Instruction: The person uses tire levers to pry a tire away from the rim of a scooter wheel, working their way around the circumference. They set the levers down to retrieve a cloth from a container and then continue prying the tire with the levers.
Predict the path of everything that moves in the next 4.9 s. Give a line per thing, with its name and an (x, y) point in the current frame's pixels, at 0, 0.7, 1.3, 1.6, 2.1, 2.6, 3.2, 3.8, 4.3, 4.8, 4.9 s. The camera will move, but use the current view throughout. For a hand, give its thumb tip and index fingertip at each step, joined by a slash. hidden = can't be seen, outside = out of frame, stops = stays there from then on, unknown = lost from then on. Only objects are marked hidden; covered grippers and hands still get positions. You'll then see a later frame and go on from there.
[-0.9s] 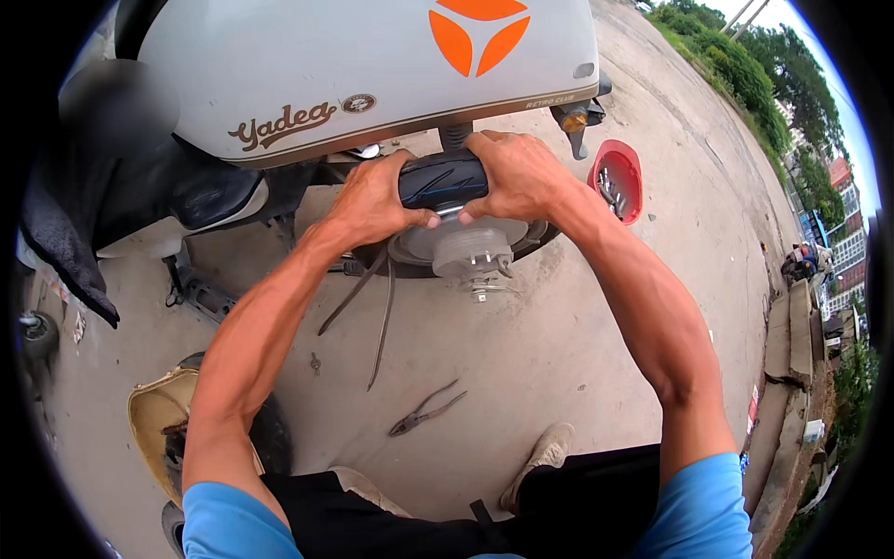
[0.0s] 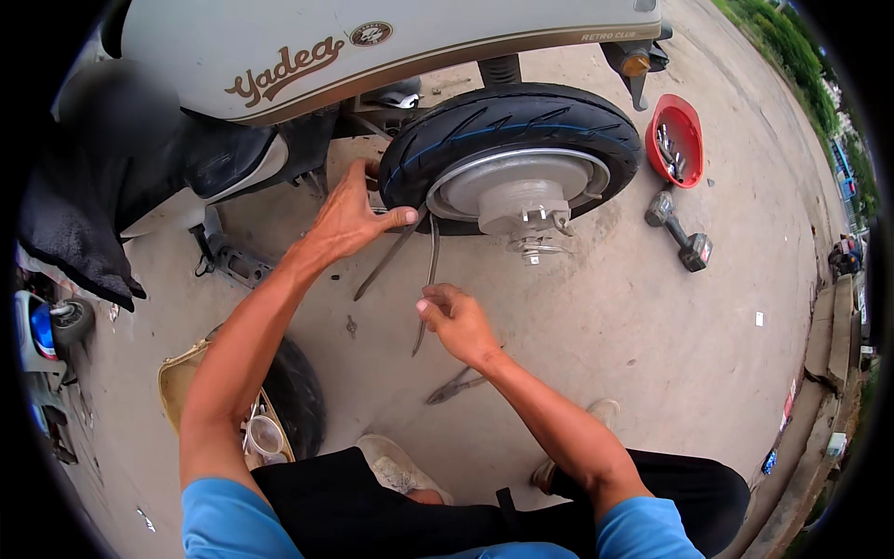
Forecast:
metal tire lever: (387, 259) (385, 298) (497, 279) (530, 204) (479, 205) hidden hidden (502, 324) (518, 202) (482, 199) (486, 192)
metal tire lever: (430, 279) (430, 279) (430, 279) (430, 279) (430, 279) (430, 279) (430, 279) (430, 279) (414, 280) (410, 276) (408, 273)
left hand: (421, 225)/(382, 172) (392, 278)/(379, 262) (432, 196)/(413, 141) (432, 192)/(416, 136) (433, 196)/(421, 141) (433, 196)/(419, 138) (425, 199)/(416, 134) (430, 238)/(388, 152) (427, 245)/(382, 172) stops
right hand: (422, 302)/(428, 293) (349, 328)/(344, 327) (564, 332)/(567, 327) (592, 222)/(585, 213) (535, 210)/(536, 217) (521, 213)/(522, 221) (510, 349)/(505, 340) (537, 344)/(538, 334) (592, 184)/(589, 176) (533, 189)/(532, 180) (534, 175)/(535, 168)

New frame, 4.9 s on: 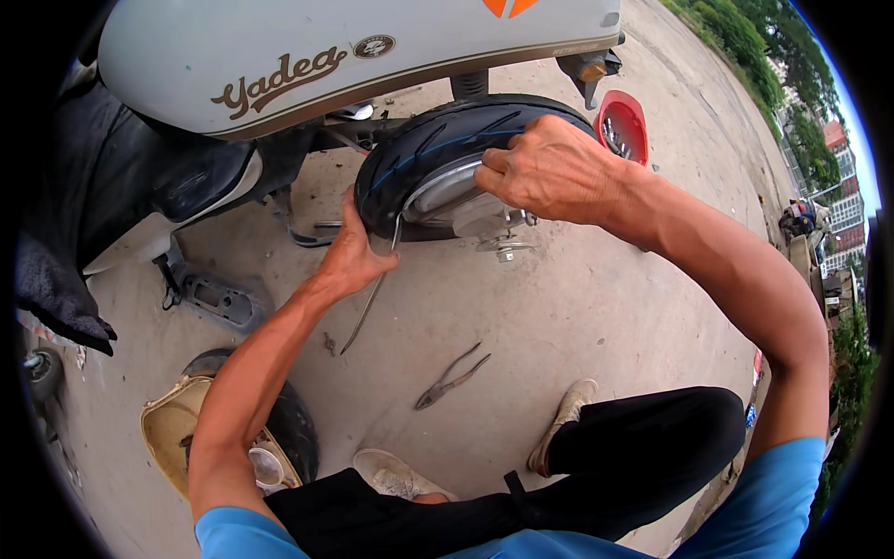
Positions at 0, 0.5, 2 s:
metal tire lever: (464, 197) (457, 199) (475, 241)
metal tire lever: (380, 284) (373, 281) (359, 284)
right hand: (510, 179)/(511, 172) (500, 186)/(503, 179) (529, 265)/(499, 235)

